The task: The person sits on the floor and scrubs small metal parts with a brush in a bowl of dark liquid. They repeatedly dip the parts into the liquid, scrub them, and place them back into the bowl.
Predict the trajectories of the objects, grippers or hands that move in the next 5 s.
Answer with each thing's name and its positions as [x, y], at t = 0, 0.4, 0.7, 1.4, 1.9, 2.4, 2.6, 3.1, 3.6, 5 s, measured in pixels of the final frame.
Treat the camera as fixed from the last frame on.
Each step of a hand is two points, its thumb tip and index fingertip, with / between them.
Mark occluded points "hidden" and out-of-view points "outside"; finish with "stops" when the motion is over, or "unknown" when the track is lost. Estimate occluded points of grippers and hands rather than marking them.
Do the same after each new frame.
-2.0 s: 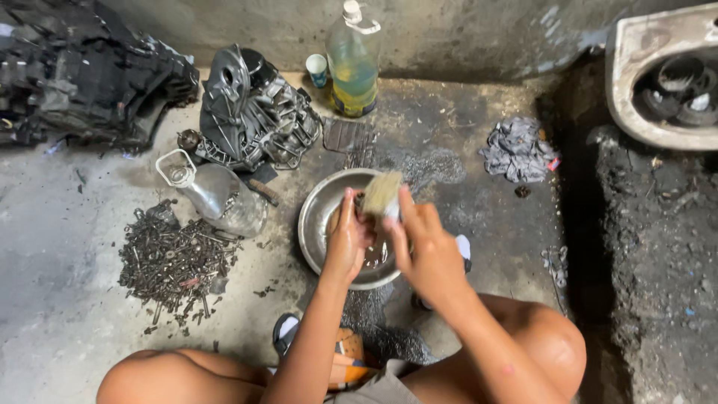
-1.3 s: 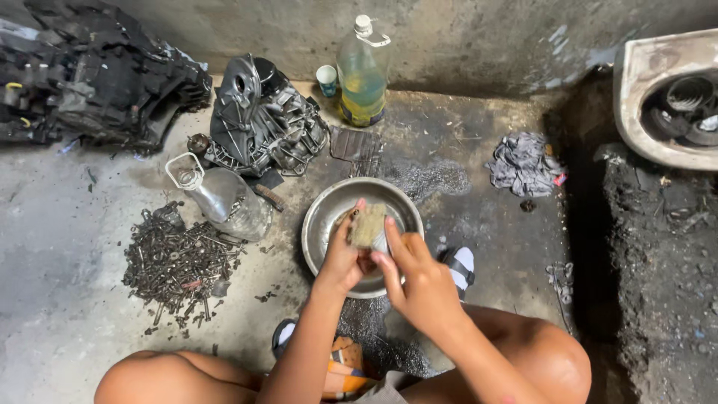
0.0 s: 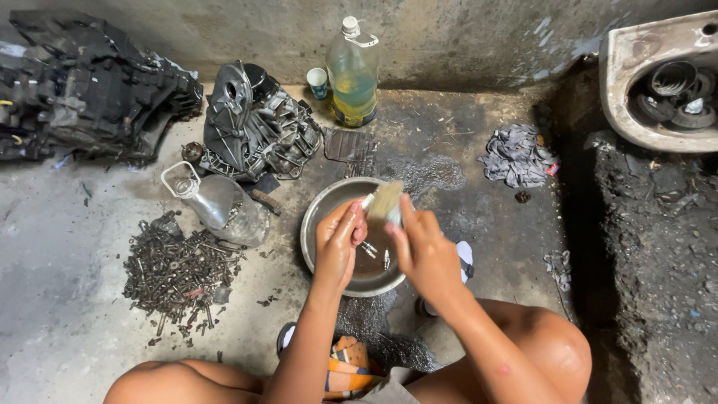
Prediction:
yellow-handled bristle brush: [390, 211] [410, 200] [409, 199] [408, 208] [415, 203] [408, 209] [402, 211] [379, 221] [392, 215] [376, 225]
spark plug: [363, 205] [361, 203] [362, 211] [365, 212] [366, 210] [366, 207] [367, 204] [360, 211] [353, 218] [343, 225]
left hand: [351, 204]/[366, 199] [351, 205]/[367, 208] [351, 208]/[367, 218] [356, 211]/[368, 213] [361, 213]/[367, 202] [353, 214]/[363, 203] [356, 213]/[370, 203] [347, 212]/[363, 224] [346, 203]/[355, 230] [338, 212]/[349, 226]
right hand: [394, 228]/[405, 197] [397, 228]/[412, 192] [395, 230]/[411, 194] [398, 229]/[415, 196] [414, 220]/[430, 189] [407, 224]/[419, 191] [400, 229]/[412, 195] [388, 236]/[396, 202] [392, 237]/[396, 207] [373, 246]/[384, 210]

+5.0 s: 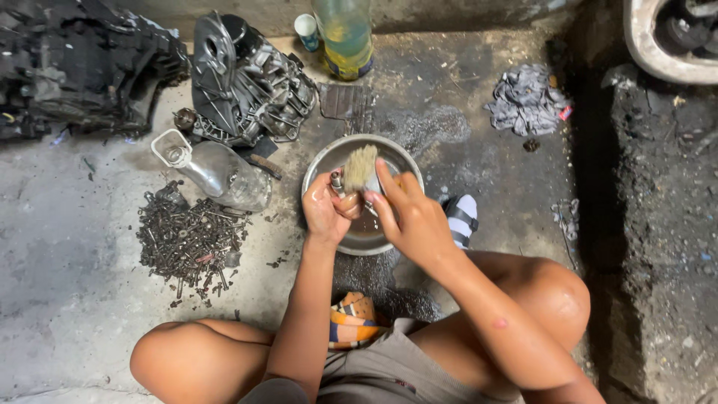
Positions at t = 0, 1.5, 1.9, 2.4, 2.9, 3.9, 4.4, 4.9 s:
yellow-handled bristle brush: [369, 180] [392, 159] [383, 168] [383, 158] [387, 147] [401, 127] [379, 140] [398, 137]
spark plug: [338, 183] [316, 168] [241, 158] [154, 146] hidden hidden hidden hidden
spark plug: hidden [346, 208] [346, 208] [346, 208] [346, 208] [346, 208] [349, 201] [364, 181]
left hand: [332, 169]/[344, 183] [304, 156]/[326, 178] [177, 142]/[179, 144] [154, 140]/[154, 137] [161, 131]/[161, 133] [368, 217]/[362, 204] [359, 209]/[350, 194] [375, 180]/[367, 178]
right hand: [367, 201]/[377, 163] [392, 175]/[398, 147] [384, 183]/[390, 152] [380, 176]/[390, 143] [384, 165]/[396, 131] [392, 149]/[409, 114] [375, 156]/[388, 122] [392, 156]/[405, 116]

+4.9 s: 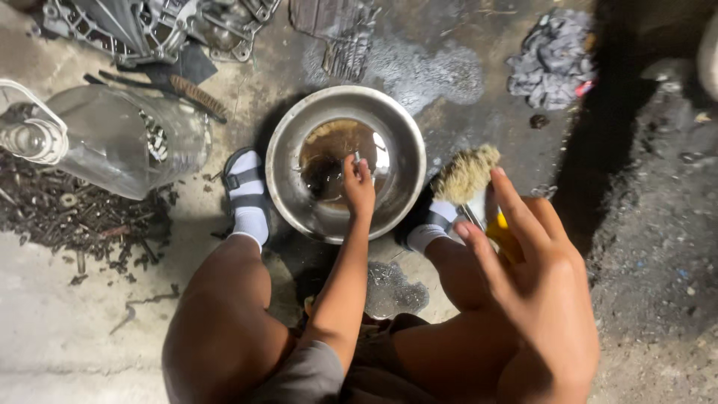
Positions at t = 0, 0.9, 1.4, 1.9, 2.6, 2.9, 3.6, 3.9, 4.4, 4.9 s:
yellow-handled bristle brush: [477, 200] [418, 169] [430, 161] [418, 166] [432, 152] [426, 157] [432, 170] [444, 159] [452, 179] [456, 177]
spark plug: [357, 160] [381, 156] [377, 169] [365, 162] [375, 163] [387, 174] [380, 200] [398, 187] [366, 167] [401, 195]
left hand: [365, 148]/[352, 140] [380, 171]/[384, 142] [373, 165]/[389, 161] [379, 152]/[392, 142] [392, 152]/[401, 145] [391, 152]/[408, 160] [374, 173]/[401, 182] [395, 163]/[414, 179] [388, 174]/[397, 149] [403, 183]/[418, 185]
right hand: [462, 229]/[494, 164] [415, 192]/[432, 144] [420, 187]/[441, 141] [422, 191]/[433, 141] [433, 180]/[438, 146] [433, 183]/[439, 157] [435, 198]/[439, 167] [450, 184]/[457, 155] [452, 196]/[461, 165] [448, 198]/[459, 167]

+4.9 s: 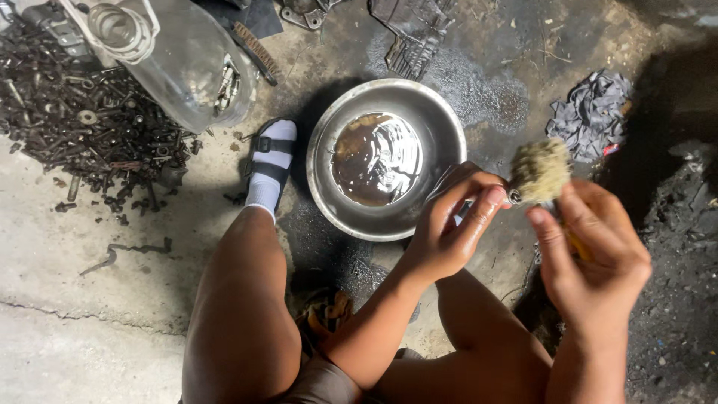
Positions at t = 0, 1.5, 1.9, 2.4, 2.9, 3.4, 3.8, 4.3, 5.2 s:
yellow-handled bristle brush: [550, 195] [556, 207] [567, 209] [517, 197] [525, 210] [525, 185] [548, 191] [546, 220] [555, 236]
spark plug: [507, 198] [502, 220] [503, 187] [464, 196] [462, 182] [484, 215] [499, 243] [467, 191] [469, 211]
left hand: [486, 189]/[494, 195] [488, 192]/[502, 199] [484, 201]/[501, 178] [443, 182]/[466, 180] [445, 183]/[461, 183] [462, 196]/[477, 203] [491, 211]/[501, 224] [460, 201]/[478, 218] [456, 211]/[467, 234]
right hand: [535, 215]/[555, 187] [549, 229]/[571, 209] [553, 223]/[577, 201] [515, 213]/[536, 184] [522, 221]/[534, 196] [528, 217]/[542, 188] [545, 214]/[553, 187] [540, 229]/[547, 199] [542, 256]/[555, 228]

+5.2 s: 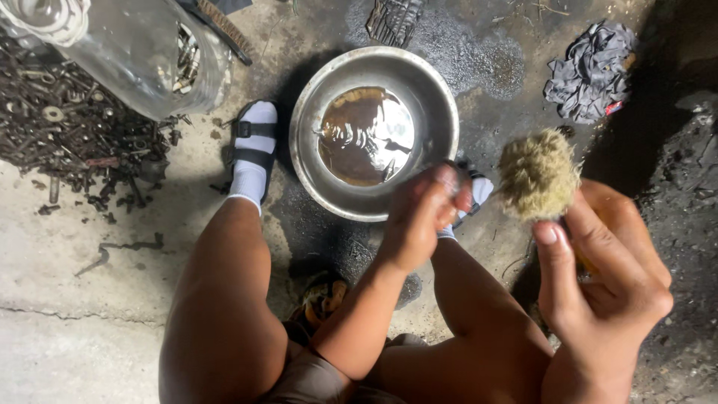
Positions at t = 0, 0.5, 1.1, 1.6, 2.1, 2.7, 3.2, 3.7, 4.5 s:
yellow-handled bristle brush: [550, 200] [497, 196] [553, 157] outside [593, 164] [615, 230] [604, 260] [629, 194] [595, 195]
spark plug: [458, 180] [441, 189] [476, 142] [536, 34] [514, 99] [498, 132] [510, 163] [515, 153] [531, 159]
left hand: [443, 181]/[458, 205] [429, 177]/[444, 202] [469, 160]/[489, 154] [545, 34]/[534, 43] [511, 118]/[516, 102] [483, 169]/[501, 130] [500, 185]/[525, 132] [499, 182]/[516, 138] [526, 169]/[549, 132]
right hand: [536, 222]/[550, 191] [505, 217]/[522, 180] [541, 180]/[566, 148] [705, 104]/[713, 62] [568, 176]/[604, 164] [563, 252]/[674, 211] [568, 268]/[694, 249] [569, 233]/[644, 201] [548, 218]/[633, 183]

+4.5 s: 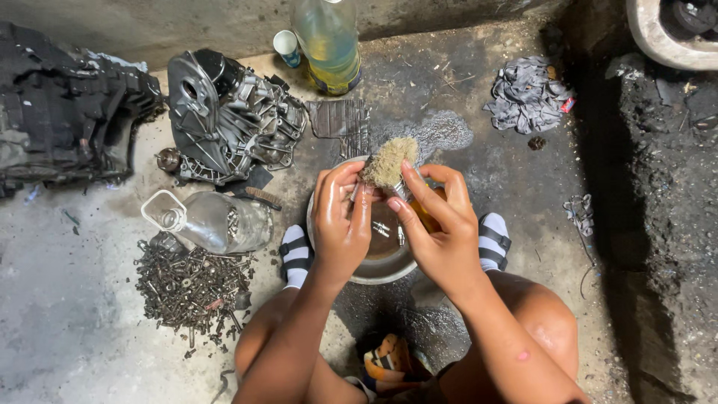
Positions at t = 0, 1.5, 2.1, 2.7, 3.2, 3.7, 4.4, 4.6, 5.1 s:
yellow-handled bristle brush: [401, 180] [474, 165] [437, 195] [424, 221] [412, 212] [448, 199] [403, 120] [426, 107] [375, 152]
spark plug: [365, 180] hidden hidden hidden hidden hidden [371, 122] [354, 114] [353, 126]
orange patterned cloth: [387, 360] [387, 360] [403, 370] [423, 393] [420, 395] [388, 364] [388, 364] hidden hidden
left hand: [367, 185]/[362, 164] [409, 248]/[403, 248] [416, 388]/[415, 350] outside [422, 399]/[417, 392] [417, 293]/[400, 283] [376, 119]/[385, 116] [355, 101]/[370, 99] [347, 124]/[360, 115]
right hand: [395, 203]/[404, 165] [454, 185]/[455, 180] [428, 207]/[430, 200] [419, 230]/[425, 226] [421, 223]/[418, 211] [431, 207]/[432, 191] [383, 138]/[384, 129] [403, 117]/[408, 126] [364, 169]/[383, 124]

